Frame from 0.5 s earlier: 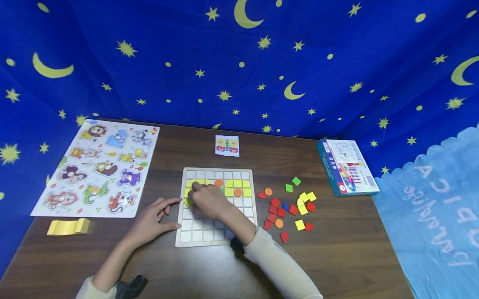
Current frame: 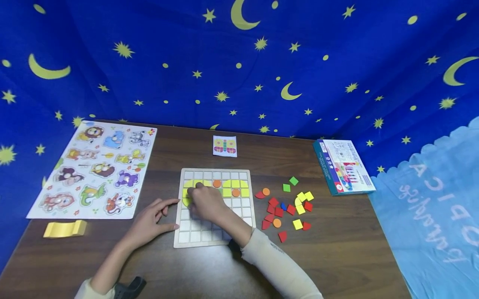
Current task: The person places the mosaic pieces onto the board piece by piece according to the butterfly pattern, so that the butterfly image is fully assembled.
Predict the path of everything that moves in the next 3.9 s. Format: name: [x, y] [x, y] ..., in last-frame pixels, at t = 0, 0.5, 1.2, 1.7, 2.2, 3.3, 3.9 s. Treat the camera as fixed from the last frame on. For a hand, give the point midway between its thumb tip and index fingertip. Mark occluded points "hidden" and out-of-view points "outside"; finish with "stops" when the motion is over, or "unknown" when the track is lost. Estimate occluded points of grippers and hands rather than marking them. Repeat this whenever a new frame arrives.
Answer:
yellow square tile: [300, 209] [300, 209] hidden hidden [301, 208] [262, 203] [216, 203]
right hand: [191, 203] [194, 204] [267, 199] [298, 206] [300, 212] [263, 208] [216, 206]

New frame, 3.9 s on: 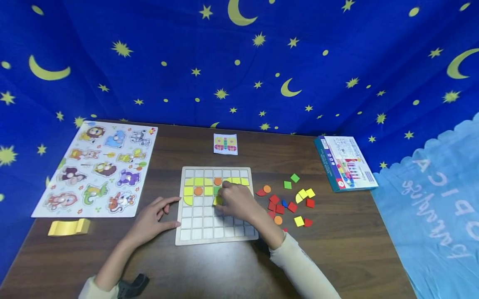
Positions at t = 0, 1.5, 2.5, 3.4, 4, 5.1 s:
yellow square tile: [217, 201] [198, 200] stops
yellow square tile: [299, 221] [299, 221] [299, 219] [256, 202] [213, 198] [208, 200]
right hand: [217, 204] [236, 195] [298, 223] [254, 204] [210, 200] [225, 196]

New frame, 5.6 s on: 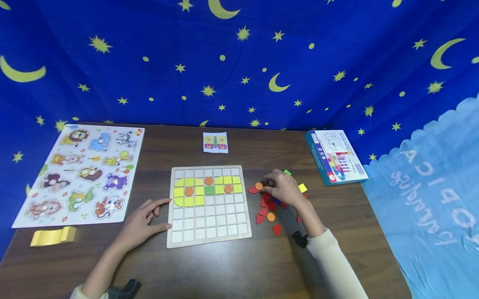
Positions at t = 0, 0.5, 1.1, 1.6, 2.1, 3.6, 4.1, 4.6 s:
green square tile: [279, 181] [280, 181] [277, 183] [262, 186] [233, 195] [209, 200] stops
right hand: [260, 185] [278, 182] [277, 186] [263, 189] [232, 197] [218, 195] [263, 184] [294, 189]

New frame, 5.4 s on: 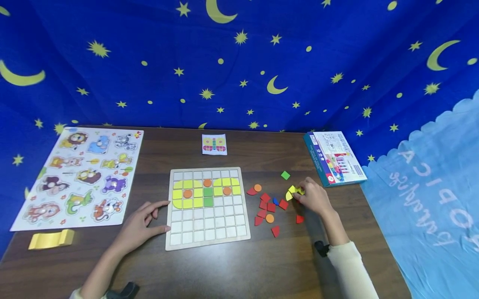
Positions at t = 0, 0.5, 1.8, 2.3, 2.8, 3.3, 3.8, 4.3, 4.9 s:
yellow square tile: [293, 189] [291, 188] [227, 198] [221, 200] stops
right hand: [294, 193] [292, 192] [227, 199] [221, 201] [217, 201] [237, 198] [276, 192] [294, 190] [302, 193]

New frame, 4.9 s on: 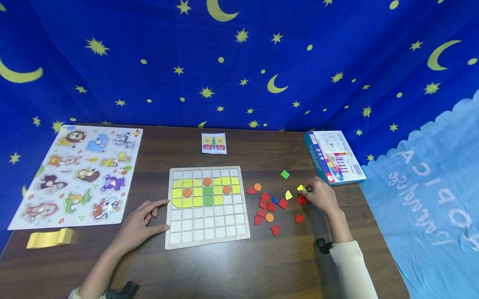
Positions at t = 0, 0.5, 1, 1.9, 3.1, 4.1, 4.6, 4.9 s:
yellow square tile: [301, 188] [291, 187] [263, 189] [228, 198] stops
right hand: [301, 192] [291, 190] [263, 192] [227, 200] [262, 198] [287, 196] stops

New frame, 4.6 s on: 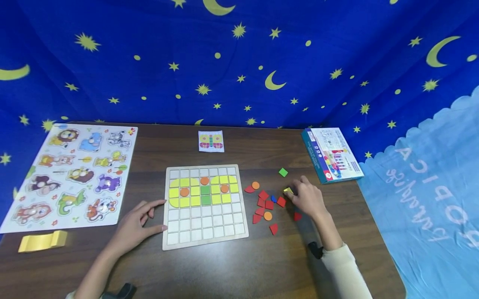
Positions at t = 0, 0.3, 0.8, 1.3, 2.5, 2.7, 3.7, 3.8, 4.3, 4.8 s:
yellow quarter-circle tile: [287, 191] [287, 191] [287, 191] [260, 191] [235, 196] stops
right hand: [287, 191] [286, 193] [283, 192] [257, 192] [230, 198] [231, 198] [251, 196] [258, 195] [258, 192] [250, 190]

